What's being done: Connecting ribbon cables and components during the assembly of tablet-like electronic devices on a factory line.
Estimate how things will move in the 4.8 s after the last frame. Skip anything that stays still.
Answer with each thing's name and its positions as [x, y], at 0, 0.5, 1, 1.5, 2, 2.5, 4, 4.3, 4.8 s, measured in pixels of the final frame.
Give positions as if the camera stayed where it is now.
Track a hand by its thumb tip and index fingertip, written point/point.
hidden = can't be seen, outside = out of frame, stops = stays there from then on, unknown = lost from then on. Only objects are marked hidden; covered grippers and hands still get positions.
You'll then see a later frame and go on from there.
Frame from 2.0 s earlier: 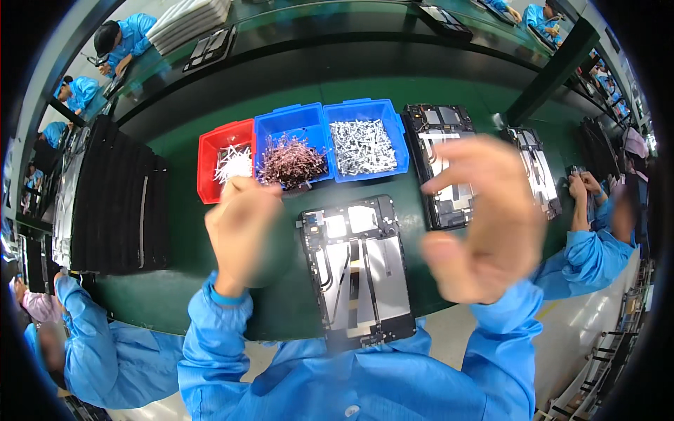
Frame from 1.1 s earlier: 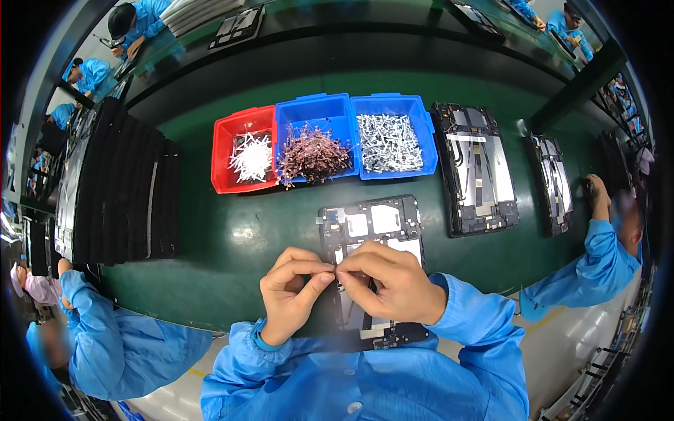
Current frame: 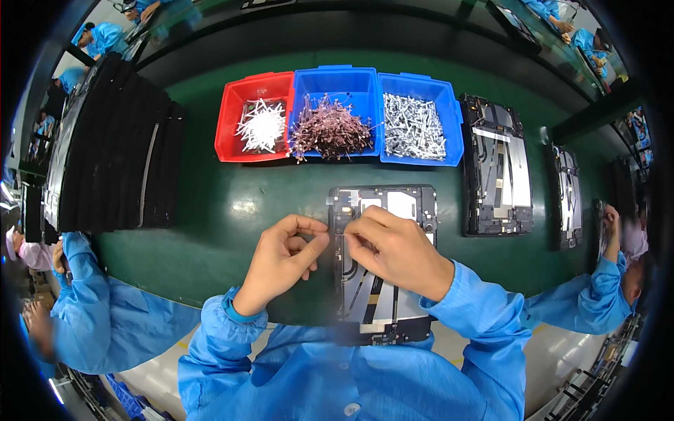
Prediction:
small silver button strip: hidden hidden hidden hidden hidden hidden [365, 246] [399, 247] [408, 255]
left hand: [325, 239]/[321, 232] [326, 238]/[321, 238] [325, 239]/[318, 238] [324, 239]/[319, 238] [332, 235]/[323, 230] [336, 230]/[325, 227] [351, 234]/[354, 238] [257, 140]/[264, 144] [338, 277]/[326, 249]
right hand: [354, 241]/[353, 234] [351, 248]/[349, 238] [351, 249]/[350, 240] [350, 248]/[353, 242] [361, 238]/[365, 235] [406, 132]/[408, 123] [375, 253]/[376, 244] [401, 246]/[405, 242] [412, 257]/[415, 255]

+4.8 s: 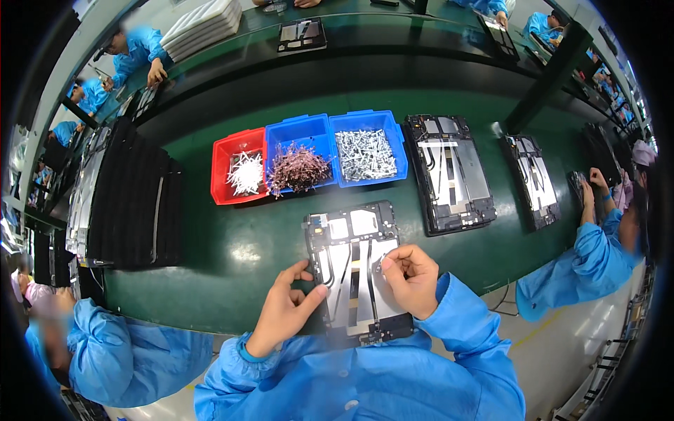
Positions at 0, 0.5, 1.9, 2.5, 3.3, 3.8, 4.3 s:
open tablet assembly in black tray: [358, 274] [306, 237] [304, 251] [310, 251] [324, 262] [398, 218] [455, 168]
small silver button strip: [380, 262] [383, 266] [327, 305] [335, 301] [347, 302] hidden hidden
left hand: [322, 288]/[311, 269] [316, 284]/[313, 275] [323, 285]/[311, 272] [322, 279]/[313, 267] [323, 282]/[311, 257] [388, 240]/[379, 214] [454, 234]/[421, 175]
right hand: [384, 263]/[387, 261] [387, 267]/[386, 260] [329, 302]/[338, 302] [336, 290]/[336, 285] [350, 325]/[355, 287] [452, 240]/[449, 211] [486, 173]/[486, 162]

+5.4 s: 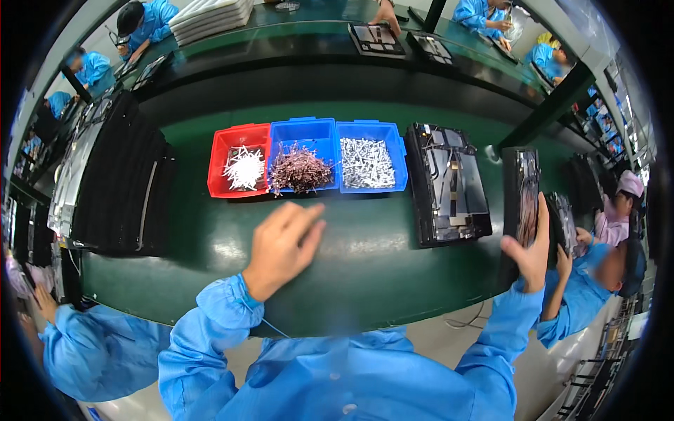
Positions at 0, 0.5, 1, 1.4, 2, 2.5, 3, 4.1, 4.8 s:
open tablet assembly in black tray: [520, 210] [374, 281] [368, 286] [353, 289] stops
small flex cable with pink tab: hidden hidden [305, 164] [293, 179] [315, 266] [316, 275] [318, 260] [309, 262] [308, 264]
left hand: [321, 227]/[323, 209] [311, 187]/[311, 175] [297, 169]/[295, 166] [286, 188]/[286, 181] [309, 272]/[310, 263] [308, 279]/[308, 271] [298, 268]/[292, 242] [302, 262]/[298, 265] [300, 266]/[298, 263]
right hand: [505, 240]/[535, 194] [363, 332]/[399, 262] [399, 290]/[416, 262] [378, 299]/[402, 264] [356, 253]/[368, 216] [323, 283]/[324, 274] [328, 266]/[327, 259] [322, 268]/[323, 261] [324, 273]/[325, 267]

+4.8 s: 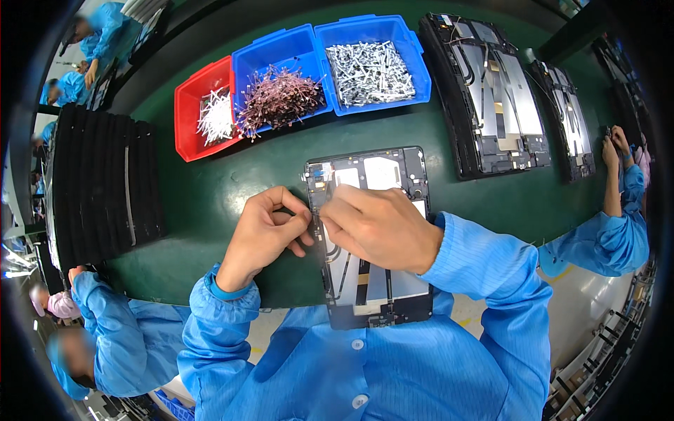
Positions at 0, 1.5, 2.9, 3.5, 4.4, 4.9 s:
open tablet assembly in black tray: [371, 238] [371, 238] [371, 238] [371, 238] [361, 256] [260, 196]
small silver button strip: hidden hidden [323, 215] [329, 212] [381, 214] [298, 369]
left hand: [307, 218]/[303, 215] [306, 202]/[304, 196] [306, 209]/[310, 211] [236, 163]/[242, 167] [344, 255]/[351, 238] [296, 247]/[287, 242]
right hand: [334, 225]/[335, 219] [368, 75]/[371, 71] [332, 225]/[331, 217] [340, 212]/[342, 208] [387, 212]/[387, 207] [307, 368]/[312, 358]

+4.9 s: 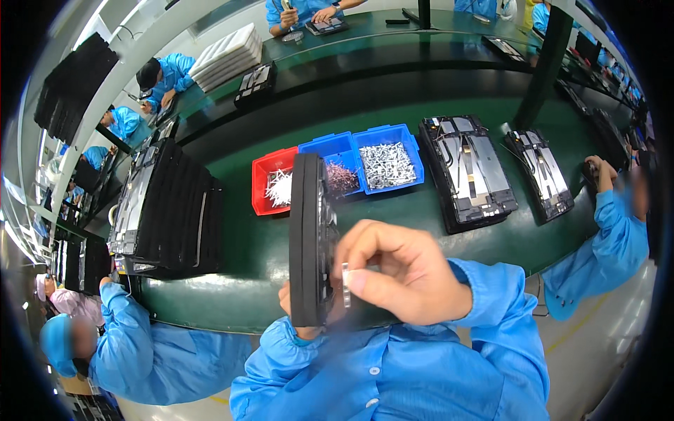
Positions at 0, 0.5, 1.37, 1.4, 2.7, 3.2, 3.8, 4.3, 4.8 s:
open tablet assembly in black tray: [313, 242] [310, 250] [314, 252] [314, 252] [336, 246] [412, 202] [469, 164] stops
small silver button strip: [347, 285] [326, 280] [332, 285] [332, 285] [355, 277] hidden hidden hidden hidden
left hand: [334, 279]/[329, 273] [340, 283]/[332, 274] [344, 286]/[336, 276] [345, 286]/[336, 276] [345, 277]/[329, 250] [389, 211]/[385, 196] [478, 228]/[441, 174] [465, 234]/[435, 180] [373, 258]/[370, 235]
right hand: [352, 282]/[354, 278] [330, 277]/[333, 277] [333, 285]/[342, 284] [334, 284]/[342, 283] [356, 305]/[360, 264] [473, 224]/[470, 197] [508, 171]/[507, 162] [524, 160]/[531, 155] [542, 188]/[559, 156]

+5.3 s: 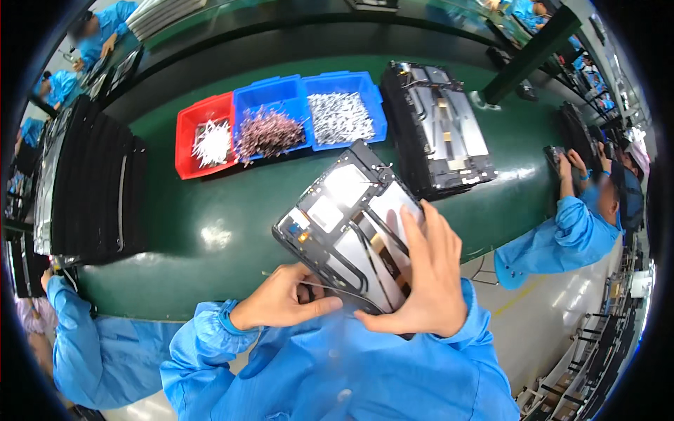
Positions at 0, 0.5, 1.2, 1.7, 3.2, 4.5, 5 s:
open tablet assembly in black tray: [360, 237] [322, 248] stops
left hand: [333, 299]/[332, 274] [286, 249]/[280, 230] [273, 218]/[270, 222] [300, 255]/[288, 252] [291, 284]/[285, 284] [292, 281]/[280, 280] [285, 266]/[272, 265]
right hand: [371, 305]/[410, 215] [326, 308]/[363, 236] [298, 229]/[298, 221] [304, 222]/[303, 215] [315, 264]/[298, 262] [305, 255]/[302, 246] [299, 243]/[303, 234]

